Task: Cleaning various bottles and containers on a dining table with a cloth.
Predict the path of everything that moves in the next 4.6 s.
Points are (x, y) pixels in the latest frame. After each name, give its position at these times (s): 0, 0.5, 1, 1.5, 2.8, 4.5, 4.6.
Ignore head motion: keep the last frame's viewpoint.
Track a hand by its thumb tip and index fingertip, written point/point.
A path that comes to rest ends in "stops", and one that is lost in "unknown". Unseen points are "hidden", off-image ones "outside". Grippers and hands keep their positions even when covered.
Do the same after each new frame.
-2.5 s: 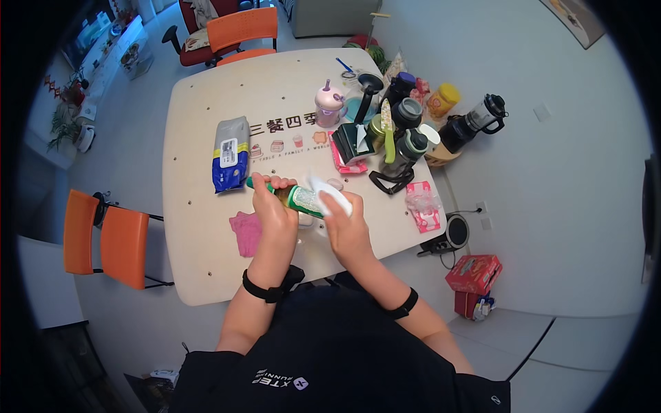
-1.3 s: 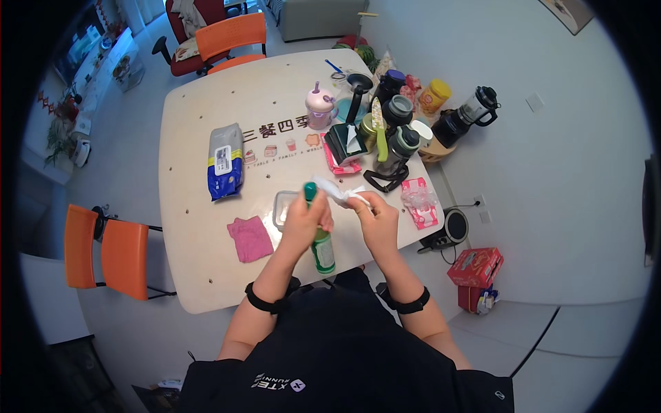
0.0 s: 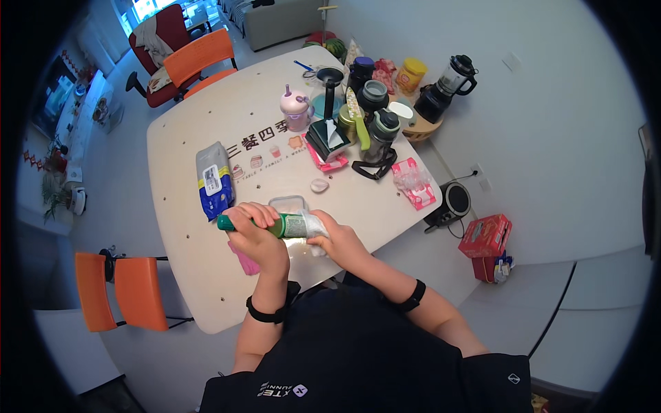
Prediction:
green glass bottle: (284, 225) (305, 228) (356, 201) (507, 225) outside hidden hidden
white wet wipe: (315, 227) (342, 191) (377, 193) (520, 216) (496, 265) (349, 220) (354, 217)
left hand: (229, 208)/(253, 221) (254, 192)/(273, 208) (334, 168)/(345, 182) (526, 202)/(520, 213) (505, 244)/(504, 245) (334, 220)/(336, 221) (339, 216)/(341, 217)
right hand: (311, 240)/(315, 214) (351, 206)/(346, 189) (375, 225)/(391, 179) (488, 241)/(508, 231) (499, 410)/outside (362, 251)/(351, 237) (370, 246)/(360, 233)

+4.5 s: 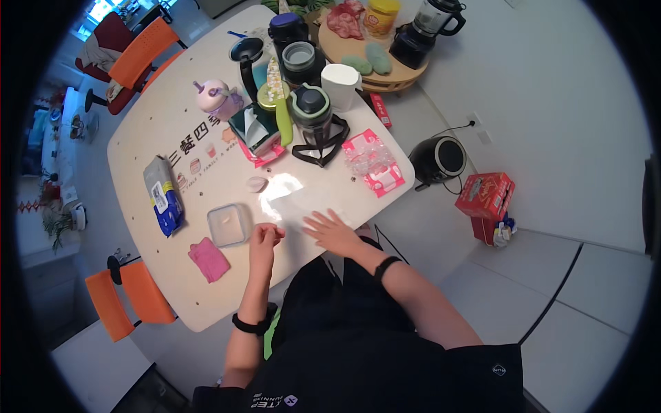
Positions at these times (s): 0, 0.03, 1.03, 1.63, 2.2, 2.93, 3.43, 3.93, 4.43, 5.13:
white wet wipe: (302, 215) (307, 211) (373, 201) (379, 180) (374, 187) (359, 201) (357, 213) (335, 184) (354, 156) (347, 176)
pink wipes pack with crumpled clear plastic: (373, 162) (373, 162) (326, 206) (279, 206) (281, 201) stops
left hand: (273, 229)/(277, 228) (278, 224)/(282, 224) (302, 225)/(299, 216) (267, 214)/(263, 211) (279, 241)/(262, 244) (303, 246)/(266, 254) stops
right hand: (319, 248)/(305, 235) (327, 242)/(314, 230) (397, 209)/(380, 206) (399, 202)/(384, 182) (389, 216)/(375, 193) (377, 213)/(360, 191) (370, 218)/(353, 200) (347, 202)/(335, 178) (357, 173)/(348, 151) (350, 195)/(342, 170)

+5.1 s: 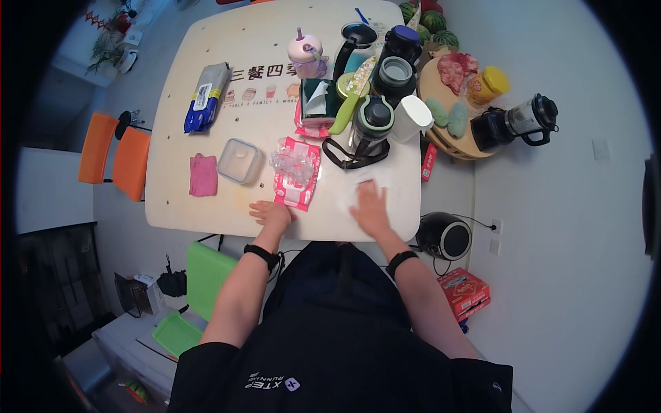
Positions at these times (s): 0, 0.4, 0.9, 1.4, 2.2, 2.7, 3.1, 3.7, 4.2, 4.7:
white wet wipe: (362, 192) (391, 215) (391, 199) (380, 206) hidden hidden hidden hidden hidden (375, 207)
pink wipes pack with crumpled clear plastic: (296, 171) (296, 171) (300, 165) (298, 169) (290, 176) (297, 172) (309, 171) (232, 164) (308, 165) (258, 169)
left hand: (291, 217)/(254, 204) (282, 217)/(261, 192) (298, 190)/(283, 168) (297, 183)/(281, 160) (284, 177)/(290, 167) (301, 172)/(291, 158) (312, 173)/(302, 172) (229, 165)/(233, 163) (297, 173)/(298, 171) (257, 176)/(259, 167)
right hand: (353, 210)/(361, 185) (386, 222)/(396, 197) (385, 212)/(402, 188) (376, 223)/(390, 195) unknown

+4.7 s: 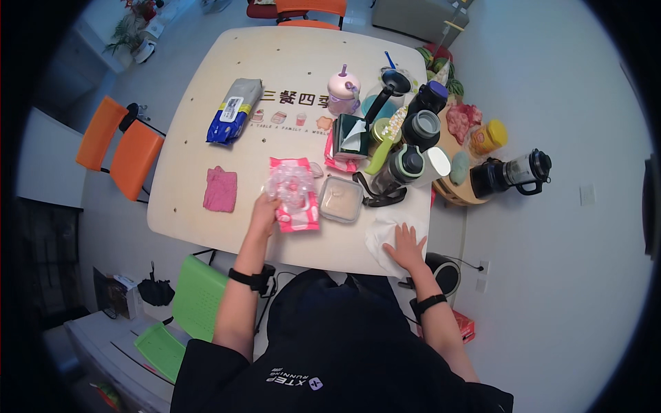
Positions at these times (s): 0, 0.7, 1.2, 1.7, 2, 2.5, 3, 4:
pink wipes pack with crumpled clear plastic: (293, 193) (257, 203) (254, 157) (296, 115) (319, 130) (278, 146) (307, 137) (338, 155)
open dark green tissue pack: (351, 137) (348, 138) (352, 129) (366, 100) (385, 108) (336, 127) (346, 106) (327, 123)
left hand: (282, 199)/(284, 190) (262, 216)/(260, 210) (265, 175)/(265, 173) (305, 128)/(305, 125) (325, 132)/(328, 131) (277, 162)/(278, 155) (308, 149)/(311, 140) (327, 152)/(325, 152)
right hand: (386, 247)/(401, 226) (370, 139)/(351, 148) (366, 132)/(354, 142) (382, 113)/(377, 107) (401, 126)/(392, 117) (344, 128)/(360, 118) (361, 109)/(381, 106) (336, 122)/(352, 120)

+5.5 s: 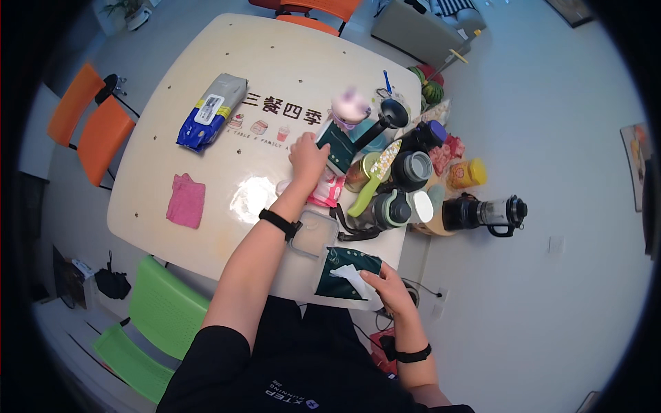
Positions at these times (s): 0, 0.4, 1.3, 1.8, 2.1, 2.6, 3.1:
open dark green tissue pack: (348, 275) (351, 272) (357, 313) (297, 288) (299, 283) (307, 283) (312, 284)
sealed dark green tissue pack: (337, 148) (359, 247) (304, 296) hidden hidden hidden hidden
left hand: (325, 148)/(309, 137) (309, 248)/(326, 244) (295, 263)/(296, 248) (280, 253)/(280, 252) (273, 257)/(269, 257) (293, 263)/(291, 257) (278, 255)/(275, 253)
right hand: (360, 272)/(359, 264) (361, 258)/(355, 253) (360, 284)/(361, 256) (298, 272)/(302, 252) (314, 273)/(321, 263) (311, 277)/(313, 263) (345, 271)/(364, 256)

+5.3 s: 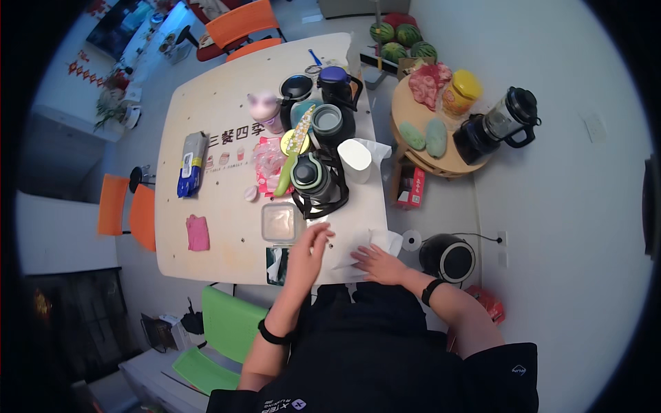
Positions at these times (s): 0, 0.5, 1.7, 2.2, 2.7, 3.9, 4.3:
white wet wipe: (372, 252) (377, 236) (321, 244) (321, 238) (335, 227) (343, 222) (319, 233)
gray-green water bottle with black strap: (313, 179) (318, 178) (316, 263) (330, 254) (328, 252) (345, 246) (335, 246)
left hand: (324, 235)/(327, 226) (321, 169)/(292, 155) (307, 261)/(290, 261) (333, 263)/(311, 247) (323, 259)/(303, 242) (350, 269)/(341, 245) (332, 248)/(312, 233)
right hand: (364, 280)/(355, 264) (371, 256)/(363, 241) (331, 252)/(321, 238) (339, 241)/(328, 231) (340, 239)/(334, 225) (356, 222)/(348, 216) (337, 251)/(326, 230)

